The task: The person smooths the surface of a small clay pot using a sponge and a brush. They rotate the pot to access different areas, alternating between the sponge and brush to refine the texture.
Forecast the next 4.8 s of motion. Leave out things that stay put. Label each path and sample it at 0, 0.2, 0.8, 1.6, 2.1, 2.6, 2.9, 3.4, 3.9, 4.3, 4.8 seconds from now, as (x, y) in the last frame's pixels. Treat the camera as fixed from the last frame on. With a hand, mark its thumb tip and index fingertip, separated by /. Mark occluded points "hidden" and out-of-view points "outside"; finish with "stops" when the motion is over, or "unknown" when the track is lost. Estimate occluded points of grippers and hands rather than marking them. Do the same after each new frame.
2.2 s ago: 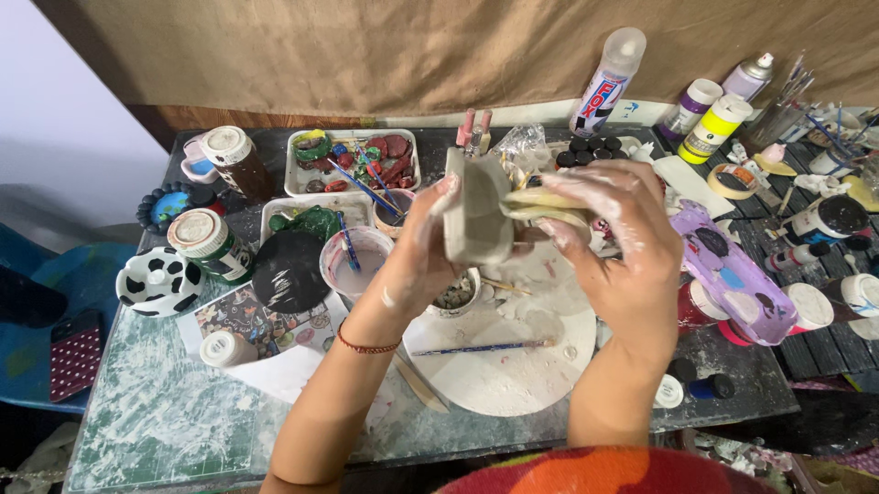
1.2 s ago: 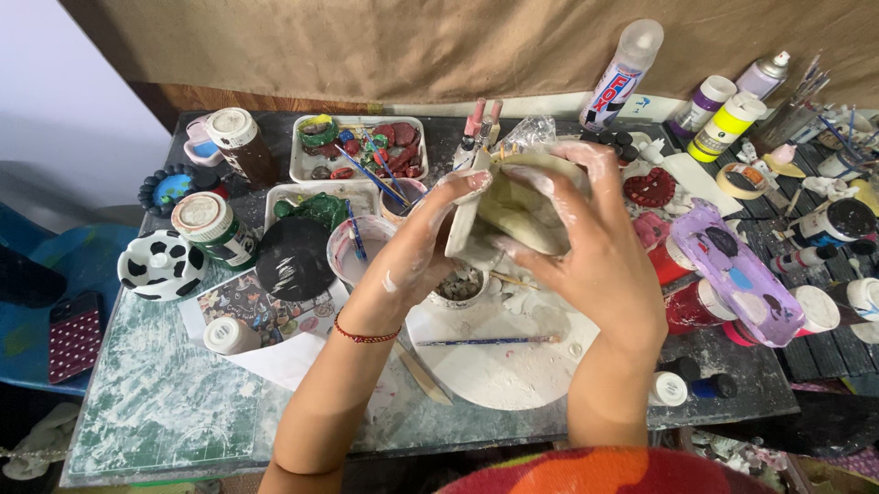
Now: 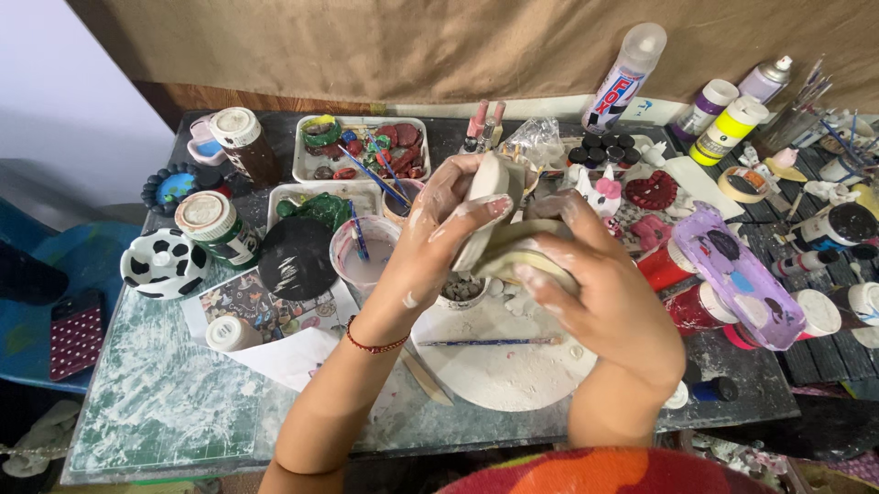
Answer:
small grey clay pot: (489, 209) (482, 208) (476, 203) (475, 198) (471, 202) (489, 199) (487, 206) (485, 189) (477, 187) (489, 202) (483, 194)
folded yellowish sponge: (529, 255) (558, 205) (541, 202) (545, 196) (535, 198) (521, 240) (543, 212) (510, 253) (502, 257) (630, 182) (508, 278)
left hand: (497, 203)/(500, 169) (486, 199)/(508, 159) (476, 222)/(505, 145) (481, 204)/(508, 142) (475, 207)/(507, 140) (492, 214)/(517, 150) (496, 211)/(522, 145) (487, 218)/(508, 137) (476, 206)/(488, 123) (493, 219)/(515, 144) (505, 232)/(506, 145)
right hand: (522, 276)/(522, 232) (541, 230)/(540, 191) (520, 232)/(525, 188) (510, 236)/(512, 199) (516, 235)/(518, 193) (513, 271)/(508, 241) (516, 250)/(518, 207) (496, 278)/(495, 237) (491, 290)/(491, 249) (598, 200)/(611, 178) (513, 303)/(497, 271)

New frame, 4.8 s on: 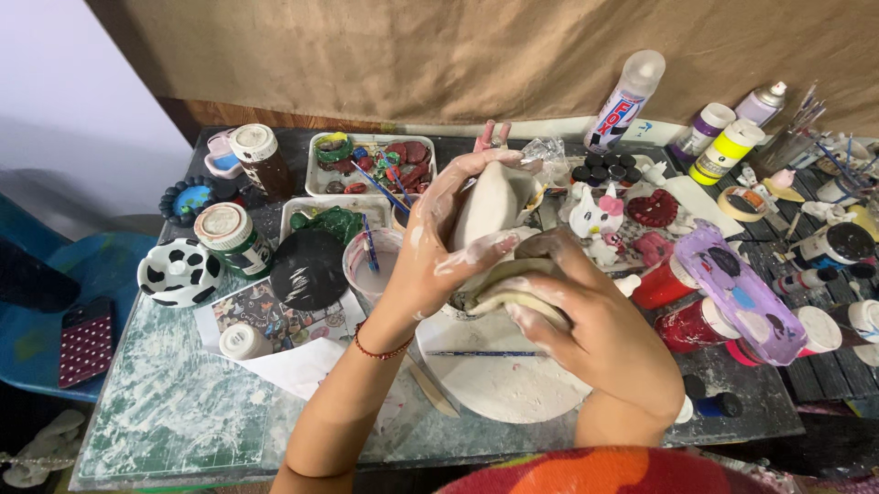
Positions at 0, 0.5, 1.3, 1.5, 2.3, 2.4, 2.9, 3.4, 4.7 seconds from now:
folded yellowish sponge: (515, 288) (534, 273) (545, 238) (544, 241) (547, 229) (551, 233) (538, 235) (535, 249) (546, 284)
left hand: (513, 244)/(515, 163) (518, 245)/(519, 169) (501, 259)/(514, 174) (504, 247)/(518, 161) (510, 239)/(518, 170) (512, 239)/(517, 172) (508, 236)/(511, 162) (503, 215)/(511, 163) (513, 219)/(519, 176)
right hand: (520, 313)/(505, 282) (520, 292)/(518, 252) (520, 256)/(534, 208) (511, 259)/(536, 205) (520, 248)/(558, 191) (519, 258)/(575, 192) (522, 251)/(533, 213) (511, 282)/(518, 249) (540, 298)/(523, 262)

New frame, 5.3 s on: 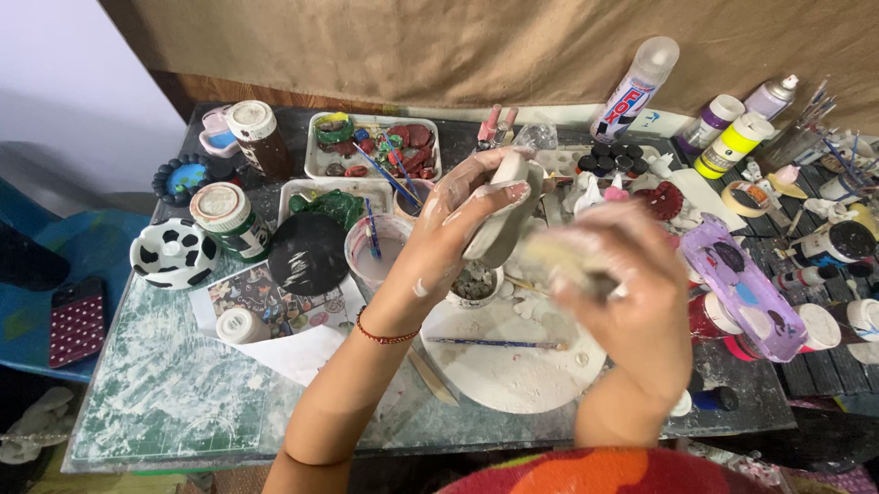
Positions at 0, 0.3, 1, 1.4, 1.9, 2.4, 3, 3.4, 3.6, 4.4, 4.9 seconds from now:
small grey clay pot: (505, 209) (511, 205) (516, 204) (522, 214) (519, 214) (520, 206) (512, 216) (515, 216) (518, 209) (510, 212) (485, 187)
folded yellowish sponge: (566, 261) (551, 269) (567, 226) (580, 243) (580, 246) (571, 240) (561, 227) (578, 223) (552, 251) (578, 250) (559, 269)
left hand: (514, 194)/(529, 164) (524, 202)/(532, 163) (527, 212)/(540, 154) (537, 234)/(550, 166) (522, 226)/(544, 166) (529, 221)/(549, 160) (527, 203)/(540, 170) (529, 202)/(545, 175) (537, 201)/(549, 172) (518, 208)/(538, 160) (443, 200)/(504, 114)
right hand: (547, 274)/(550, 231) (535, 282)/(539, 242) (546, 240)/(569, 208) (552, 252)/(570, 219) (542, 258)/(554, 225) (541, 250)/(563, 217) (536, 246)/(557, 206) (550, 246)/(568, 209) (524, 253)/(543, 216) (544, 257)/(557, 215) (540, 273)/(541, 240)

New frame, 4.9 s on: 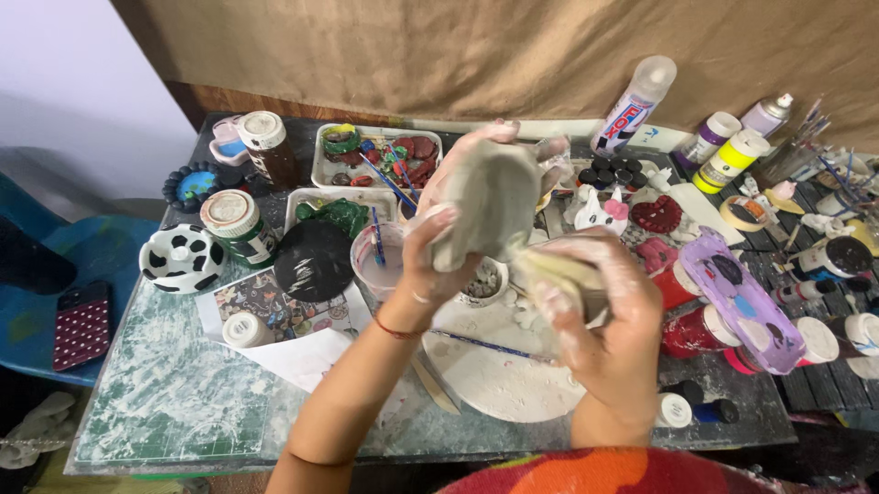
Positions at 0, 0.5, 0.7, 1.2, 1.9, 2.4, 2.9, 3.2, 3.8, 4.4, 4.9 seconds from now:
small grey clay pot: (490, 203) (454, 216) (451, 213) (483, 199) (571, 205) (565, 222) (568, 213) (570, 212) (562, 208) stops
folded yellowish sponge: (560, 280) (498, 269) (501, 270) (535, 267) (656, 248) (589, 257) (586, 259) (598, 250) (605, 230) (595, 269) (577, 274)
left hand: (452, 215)/(507, 136) (423, 262)/(441, 162) (428, 253)/(431, 145) (421, 177)/(452, 128) (578, 293)/(531, 138) (583, 292)/(577, 173) (585, 277)/(571, 172) (589, 269)/(572, 174) (569, 256)/(561, 168) (568, 270)/(569, 177) (572, 262)/(565, 175)
right hand: (542, 285)/(543, 253) (487, 281)/(503, 247) (493, 281)/(490, 254) (545, 260)/(539, 233) (691, 244)/(668, 202) (567, 244)/(588, 228) (564, 252)/(587, 228) (576, 247)/(596, 220) (579, 233)/(609, 214) (572, 278)/(592, 243) (555, 288)/(563, 250)

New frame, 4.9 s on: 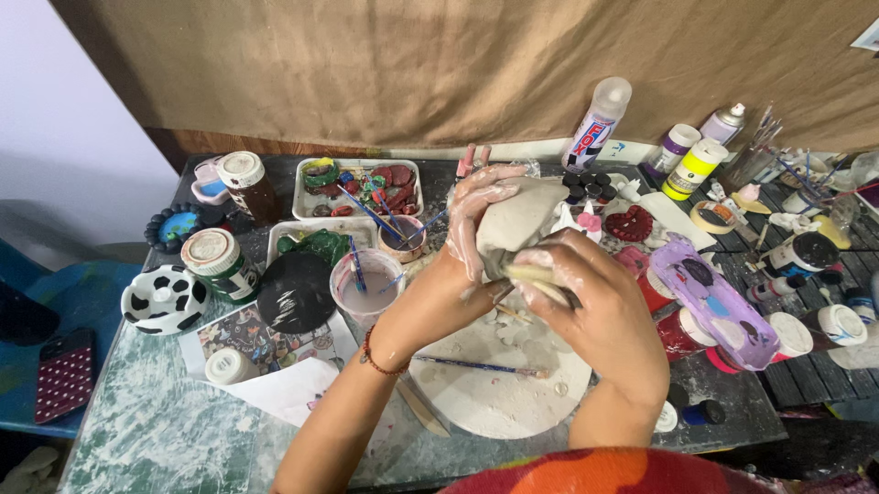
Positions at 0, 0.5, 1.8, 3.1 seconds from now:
small grey clay pot: (519, 224) (511, 221) (513, 220) (465, 205)
folded yellowish sponge: (538, 280) (547, 257) (525, 281) (577, 245)
left hand: (535, 269)/(516, 189) (511, 261)/(513, 189) (527, 268)/(509, 179) (446, 233)/(425, 180)
right hand: (520, 294)/(524, 259) (533, 274)/(534, 241) (507, 295)/(518, 258) (561, 240)/(575, 228)

